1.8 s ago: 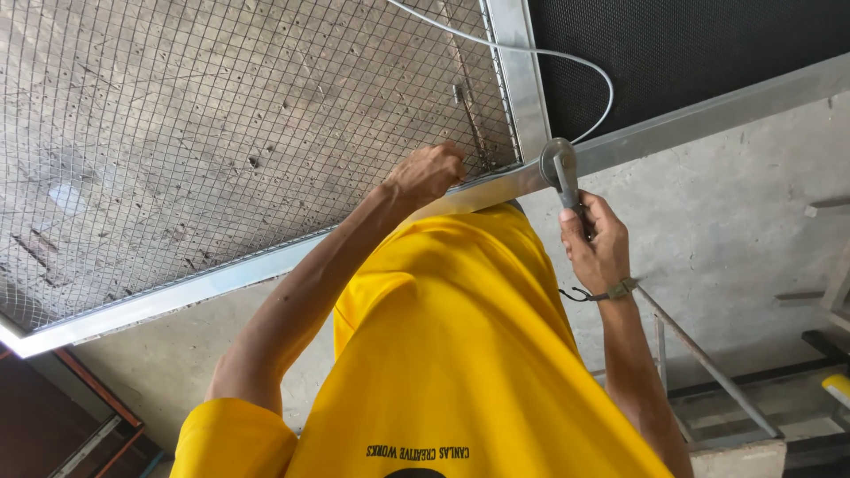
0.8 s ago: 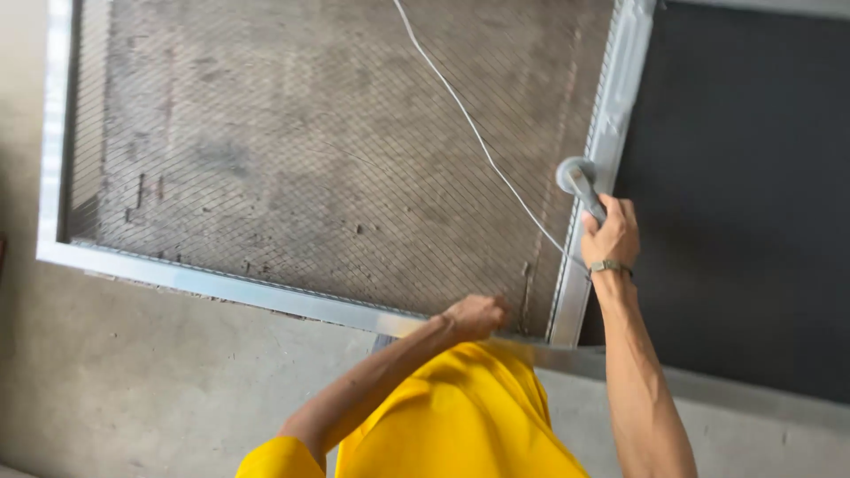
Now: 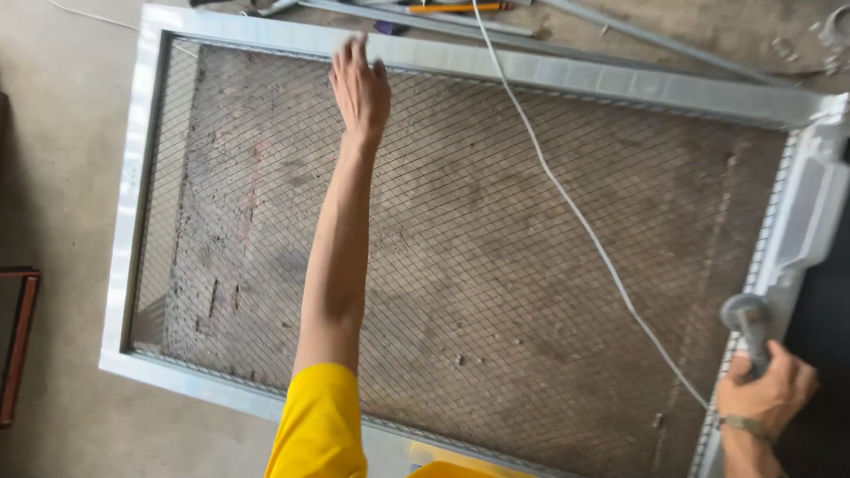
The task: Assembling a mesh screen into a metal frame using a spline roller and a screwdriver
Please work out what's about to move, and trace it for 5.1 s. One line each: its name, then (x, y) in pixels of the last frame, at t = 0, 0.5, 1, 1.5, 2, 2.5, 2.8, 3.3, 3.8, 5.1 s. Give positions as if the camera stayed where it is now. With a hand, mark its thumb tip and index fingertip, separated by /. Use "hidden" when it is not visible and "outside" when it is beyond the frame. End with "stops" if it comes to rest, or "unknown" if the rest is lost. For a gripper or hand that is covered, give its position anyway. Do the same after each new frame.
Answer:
gray spline roller: (752, 332) (743, 340) (762, 326) (759, 410) stops
dark-handled screwdriver: hidden hidden (332, 126) outside outside outside outside outside outside outside
right hand: (750, 359)/(772, 343) (739, 364)/(767, 344) (744, 347)/(774, 347) outside outside outside outside outside outside outside

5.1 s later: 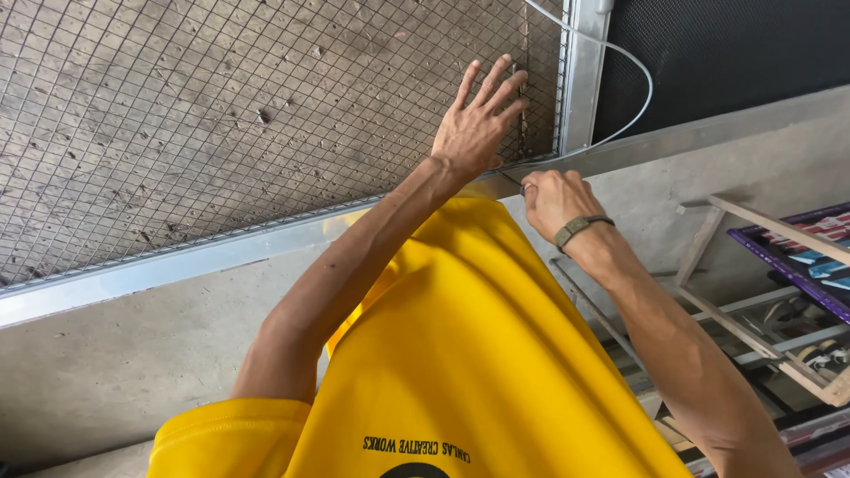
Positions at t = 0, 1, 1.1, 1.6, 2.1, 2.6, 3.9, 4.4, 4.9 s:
dark-handled screwdriver: (522, 187) (629, 152) (628, 146) (622, 111) (641, 101) (648, 111) (679, 106) (672, 102) (684, 119)
long light-gray spline cord: (611, 45) (611, 45) (611, 45) (698, 28) (769, 21) (777, 26) (694, 85) (655, 87) (702, 108)
left hand: (498, 169)/(525, 100) (521, 168)/(530, 96) (526, 164)/(532, 88) (535, 166)/(533, 86) (533, 162)/(540, 102) (538, 164)/(558, 95) (482, 190)/(480, 180) (398, 184)/(376, 159) (399, 186)/(377, 156)
right hand: (534, 186)/(524, 187) (607, 165)/(622, 167) (603, 154)/(619, 153) (594, 120)/(619, 119) (622, 111)/(622, 127) (623, 122)/(626, 127) (643, 118)/(654, 124) (635, 113)/(644, 120) (644, 133)/(655, 137)

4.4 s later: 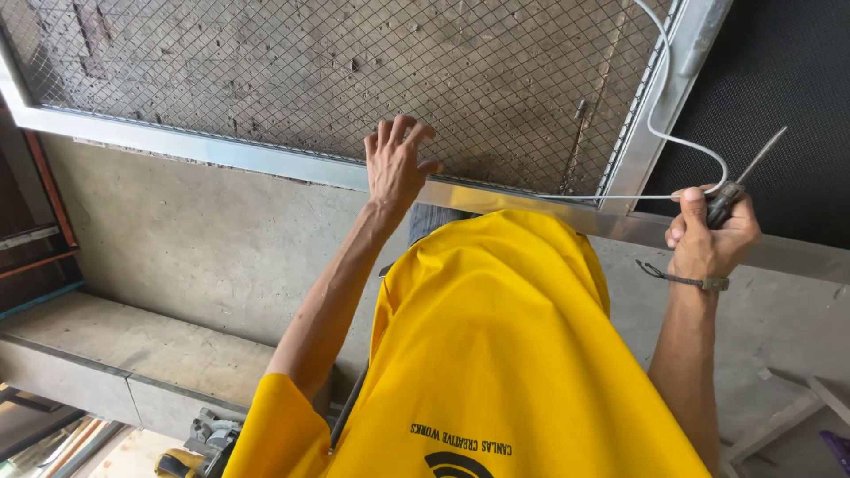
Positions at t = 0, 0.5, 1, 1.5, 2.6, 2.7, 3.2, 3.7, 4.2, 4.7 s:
dark-handled screwdriver: (734, 189) (731, 201) (736, 202) (741, 193) (468, 185) (425, 176) (383, 134) (343, 103) (437, 155) (441, 163)
long light-gray spline cord: (655, 106) (658, 107) (648, 108) (648, 110) (563, 136) (498, 133) (376, 57) (396, 60) (363, 36) outside
left hand: (442, 168)/(431, 136) (440, 169)/(431, 132) (440, 162)/(431, 136) (440, 150)/(442, 133) (396, 164)/(411, 178) (337, 170)/(358, 178) (371, 180)/(367, 166) (343, 173)/(360, 177) (226, 84)/(235, 103) outside
right hand: (691, 187)/(698, 198) (682, 199)/(694, 210) (691, 199)/(701, 209) (696, 190)/(704, 198) (450, 204)/(445, 172) (408, 196)/(407, 161) (362, 149)/(370, 144) (329, 118)/(332, 116) (421, 166)/(437, 154) (423, 167)/(442, 153)

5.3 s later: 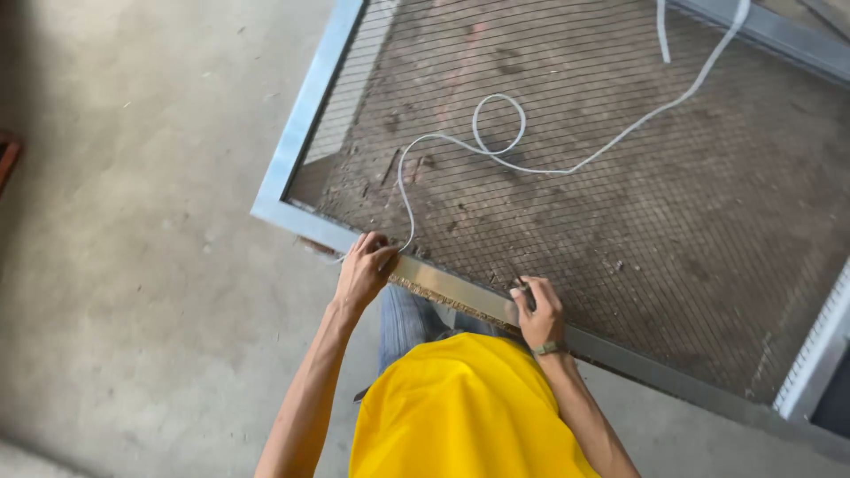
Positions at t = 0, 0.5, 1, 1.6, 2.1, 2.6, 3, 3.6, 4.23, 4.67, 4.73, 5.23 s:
dark-handled screwdriver: (521, 287) (525, 286) (523, 290) (530, 290) (534, 284) (532, 290) (609, 343) outside outside outside outside outside
long light-gray spline cord: (531, 170) (534, 170) (524, 129) (509, 71) (498, 93) (508, 92) (608, 35) (570, 52) (602, 52) (666, 47) (707, 18) hidden
left hand: (398, 259)/(397, 254) (356, 248)/(350, 264) unknown
right hand: (516, 291)/(523, 282) (517, 287)/(521, 277) (519, 288)/(521, 282) (528, 289)/(525, 281) (528, 285)/(528, 277) (529, 290)/(530, 279) (602, 337)/(603, 333) outside outside outside outside outside

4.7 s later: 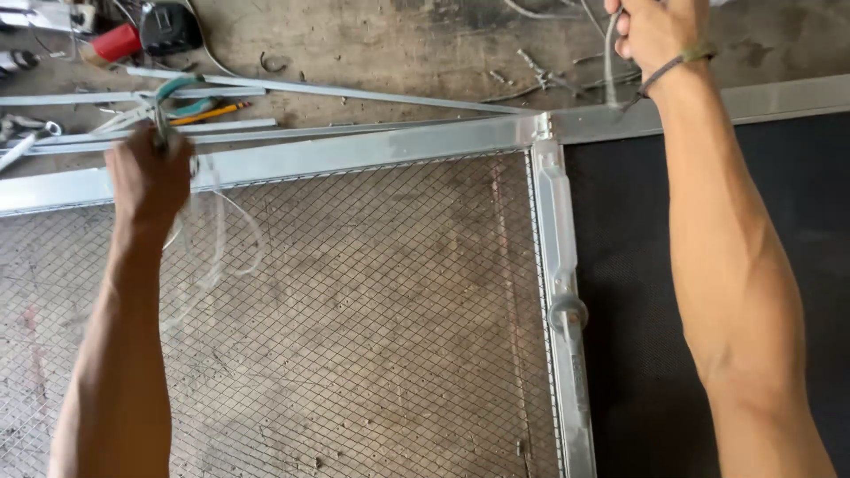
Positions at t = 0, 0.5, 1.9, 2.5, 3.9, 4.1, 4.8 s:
dark-handled screwdriver: (647, 13) outside outside outside outside outside outside
long light-gray spline cord: (199, 199) hidden outside outside hidden hidden hidden
short dark-gray spline piece: (611, 46) (815, 5) outside outside hidden hidden hidden
left hand: (172, 136)/(168, 165) outside outside outside outside outside outside

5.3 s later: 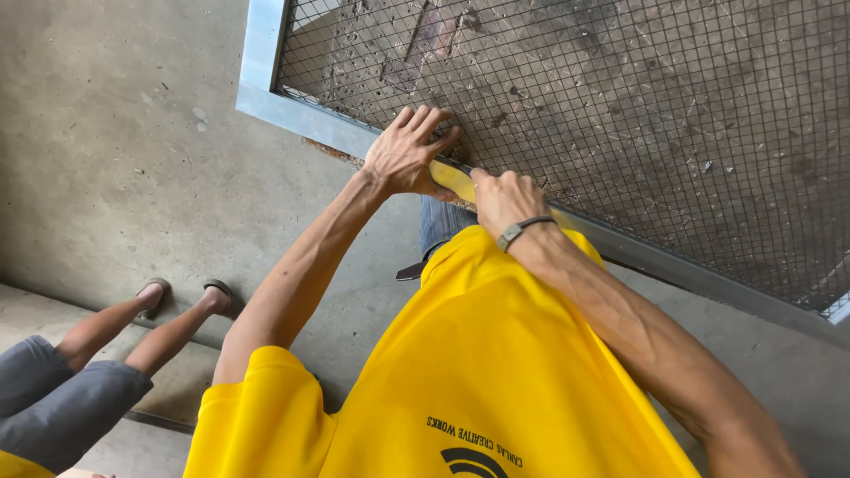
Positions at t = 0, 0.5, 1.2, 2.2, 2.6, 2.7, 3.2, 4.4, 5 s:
dark-handled screwdriver: (470, 171) (465, 170) (454, 165) (440, 157) (448, 159) (474, 166) (644, 225) (843, 271) outside
short dark-gray spline piece: hidden hidden hidden hidden hidden hidden hidden (698, 199) outside
left hand: (456, 198)/(457, 132) (454, 198)/(456, 134) (428, 189)/(444, 109) (418, 184)/(434, 115) (422, 187)/(436, 116) (422, 187)/(436, 116) (423, 154)/(422, 112) (605, 62)/(589, 76) outside
right hand: (483, 187)/(476, 177) (485, 177)/(467, 166) (473, 177)/(455, 160) (457, 170)/(443, 157) (458, 166)/(451, 161) (488, 175)/(474, 161) (623, 228)/(640, 217) (836, 242)/(811, 242) outside

